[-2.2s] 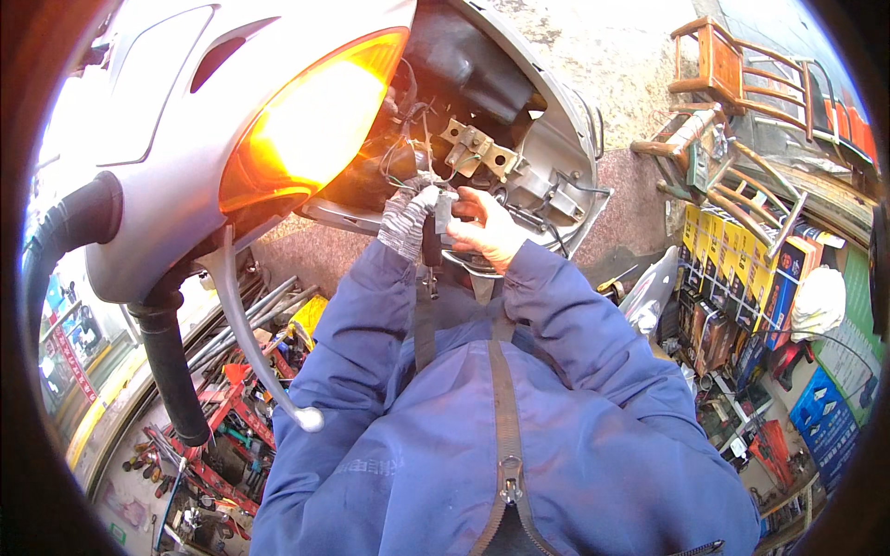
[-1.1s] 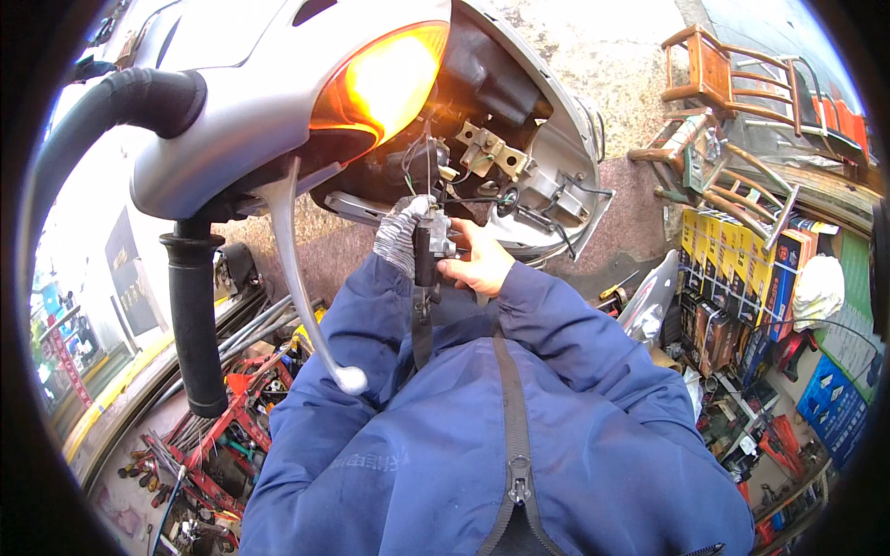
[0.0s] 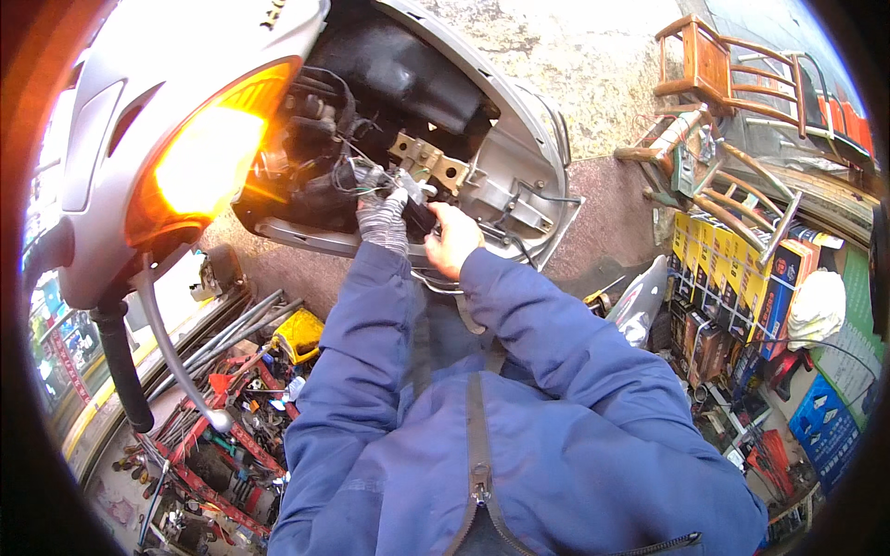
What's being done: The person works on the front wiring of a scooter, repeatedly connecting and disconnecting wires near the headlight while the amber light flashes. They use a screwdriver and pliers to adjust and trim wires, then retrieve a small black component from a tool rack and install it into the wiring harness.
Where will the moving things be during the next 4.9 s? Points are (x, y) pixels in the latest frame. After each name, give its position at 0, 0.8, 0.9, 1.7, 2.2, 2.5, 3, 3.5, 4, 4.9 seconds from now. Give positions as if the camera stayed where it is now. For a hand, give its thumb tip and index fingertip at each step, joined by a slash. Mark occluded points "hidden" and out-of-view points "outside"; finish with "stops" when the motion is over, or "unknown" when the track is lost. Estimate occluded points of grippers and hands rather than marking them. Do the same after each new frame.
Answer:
scissors with red and yellow handles: hidden hidden hidden (208, 508) (208, 508) (208, 508) (203, 483) (202, 507) (214, 516) (249, 550)
left hand: (405, 192)/(381, 168) (403, 241)/(405, 234) (415, 281)/(407, 272) (333, 448)/(331, 444) (252, 510)/(255, 510) (207, 496)/(209, 500) (208, 479)/(207, 481) (205, 499)/(205, 500) (210, 514)/(211, 509) (253, 545)/(255, 541)
right hand: (431, 237)/(433, 206) (474, 297)/(472, 279) (464, 304)/(460, 287) (374, 352)/(375, 341) (317, 344)/(321, 334) (338, 367)/(340, 357) (354, 392)/(358, 382) (353, 383)/(357, 374) (337, 386)/(340, 376) (241, 520)/(231, 526)

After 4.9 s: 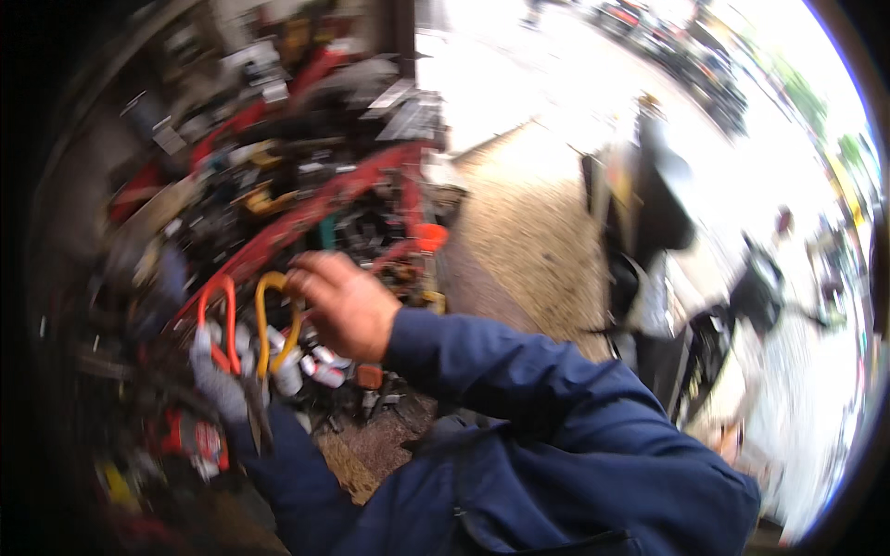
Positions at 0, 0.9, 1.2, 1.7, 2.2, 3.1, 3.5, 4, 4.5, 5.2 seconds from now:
scissors with red and yellow handles: (249, 347) (675, 440) (700, 459) (716, 442) (729, 415) (721, 398) (721, 396) (715, 399) (706, 416) (691, 415)
left hand: (196, 326)/(214, 335) (666, 415)/(658, 439) (686, 402)/(679, 405) (685, 378)/(666, 367) (676, 372)/(666, 365) (688, 380)/(686, 377) (685, 380)/(679, 378) stops
right hand: (324, 313)/(295, 280) (666, 451)/(675, 444) (697, 461)/(691, 459) (712, 449)/(707, 444) (723, 423)/(719, 416) (716, 404)/(710, 397) (716, 403)/(709, 396) (706, 411)/(705, 399) (697, 426)/(698, 415) (683, 421)/(689, 415)

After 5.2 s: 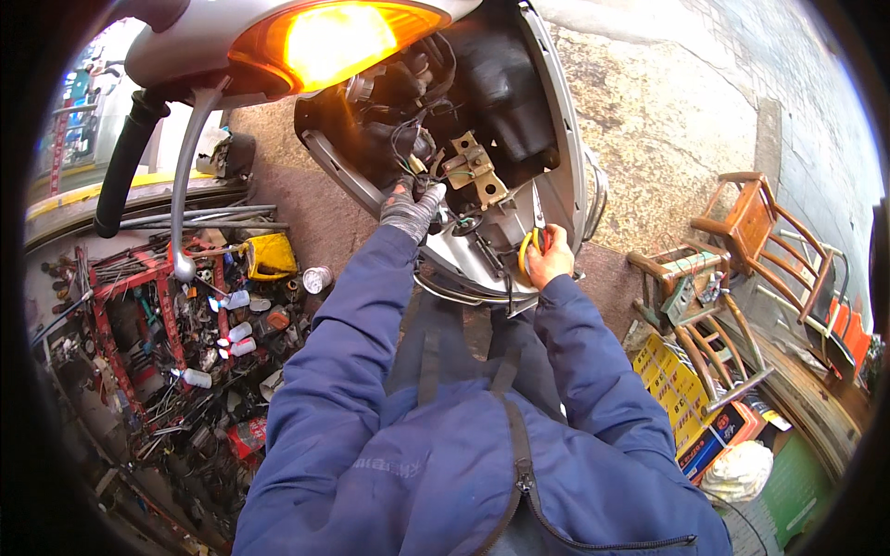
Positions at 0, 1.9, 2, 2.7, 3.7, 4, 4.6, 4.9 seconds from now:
black and silver wired switch component: (437, 214) (420, 216) (421, 217) (421, 230) (442, 254) (443, 248) stops
left hand: (438, 187)/(424, 185) (418, 188)/(409, 189) (417, 187)/(409, 190) (418, 168)/(415, 173) (427, 152)/(426, 167) stops
right hand: (533, 246)/(550, 227) (414, 175)/(413, 175) (419, 174)/(418, 176) (417, 282)/(422, 287) (433, 288)/(456, 272) (438, 281)/(454, 270) (454, 262)/(444, 264) (455, 264)/(442, 266)

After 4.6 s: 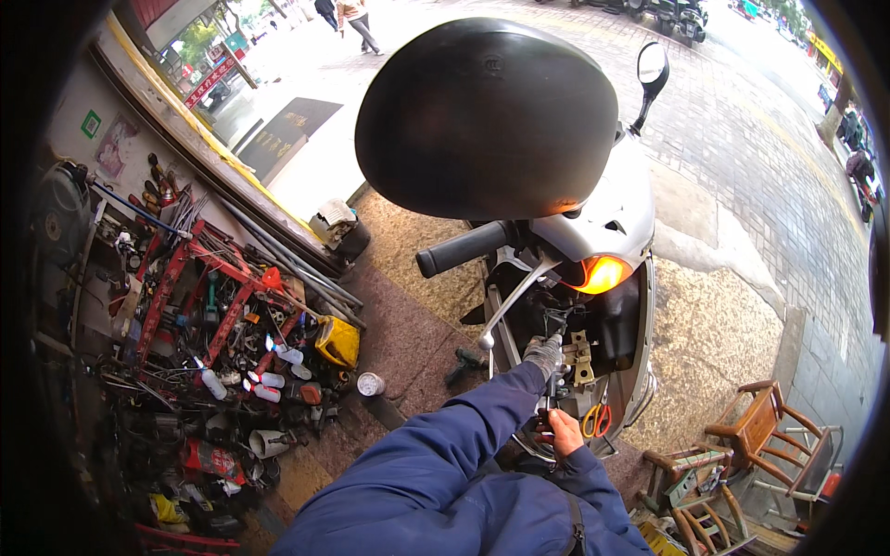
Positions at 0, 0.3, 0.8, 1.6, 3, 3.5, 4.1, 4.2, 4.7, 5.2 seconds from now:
black and silver wired switch component: (547, 400) (548, 400) (549, 402) (563, 374) hidden hidden hidden hidden hidden hidden
left hand: (558, 333)/(554, 342) (558, 334)/(554, 343) (562, 337)/(558, 345) (568, 343)/(561, 344) (366, 419)/(370, 418) (295, 424)/(298, 423) (248, 392)/(248, 392) (243, 385)/(244, 385) (234, 369)/(233, 375) (246, 382)/(246, 382)
right hand: (552, 412)/(541, 412) (553, 413)/(540, 413) (541, 419)/(542, 420) (566, 399)/(566, 398) (436, 421)/(440, 420) (384, 388)/(390, 389) (324, 354)/(327, 356) (325, 355)/(325, 359) (322, 387)/(322, 391) (341, 385)/(343, 387)

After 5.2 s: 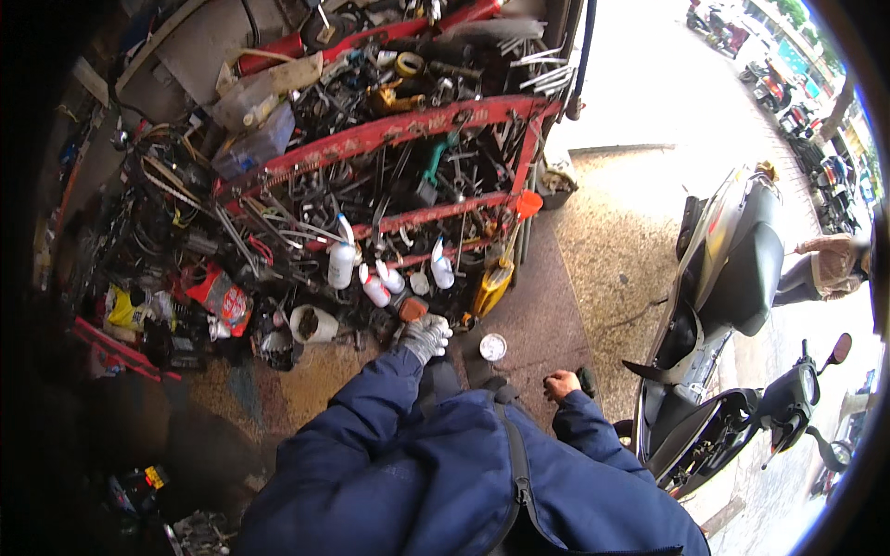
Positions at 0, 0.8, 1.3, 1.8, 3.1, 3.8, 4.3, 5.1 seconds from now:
roll of black electrical tape: hidden hidden hidden hidden hidden (311, 144) (365, 183) (434, 264)
left hand: (444, 322)/(443, 322) (427, 286)/(428, 287) (374, 226)/(378, 222) (346, 221)/(350, 217) (345, 233)/(352, 234) (313, 275)/(321, 275) (339, 268)/(345, 264) (424, 284)/(432, 257)
right hand: (546, 380)/(543, 382) (542, 386)/(539, 391) (524, 338)/(522, 345) (464, 280)/(465, 285) (390, 220)/(391, 219) (316, 140)/(316, 142) (370, 183)/(369, 184) (444, 275)/(437, 272)

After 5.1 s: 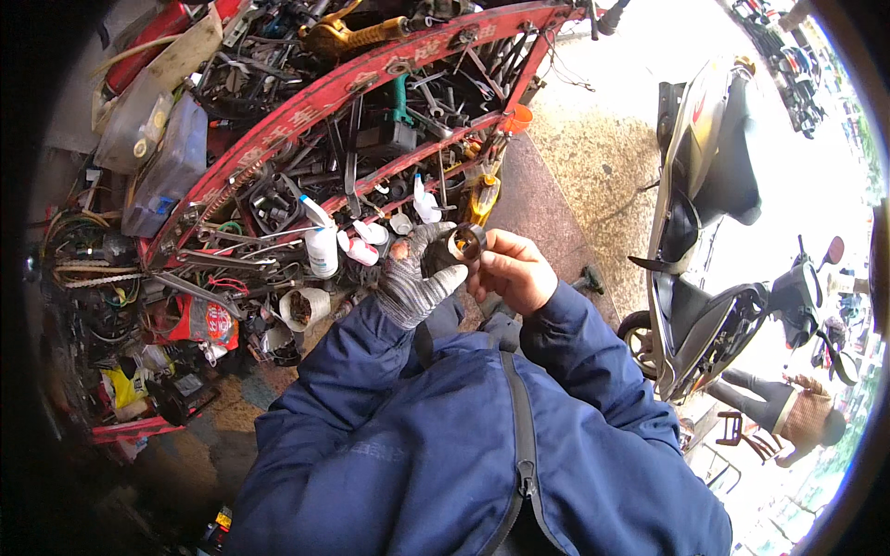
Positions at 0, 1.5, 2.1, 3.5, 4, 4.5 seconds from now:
roll of black electrical tape: (464, 243) (661, 325) (690, 371) (670, 378) (686, 402) (692, 418)
left hand: (459, 271)/(458, 233) (653, 329)/(662, 306) (675, 381)/(700, 361) (652, 386)/(675, 374) (667, 410)/(686, 399) (684, 429)/(693, 414)
right hand: (485, 257)/(473, 254) (654, 348)/(650, 343) (687, 390)/(688, 377) (674, 394)/(681, 393) (690, 418)/(696, 416) (695, 427)/(696, 423)

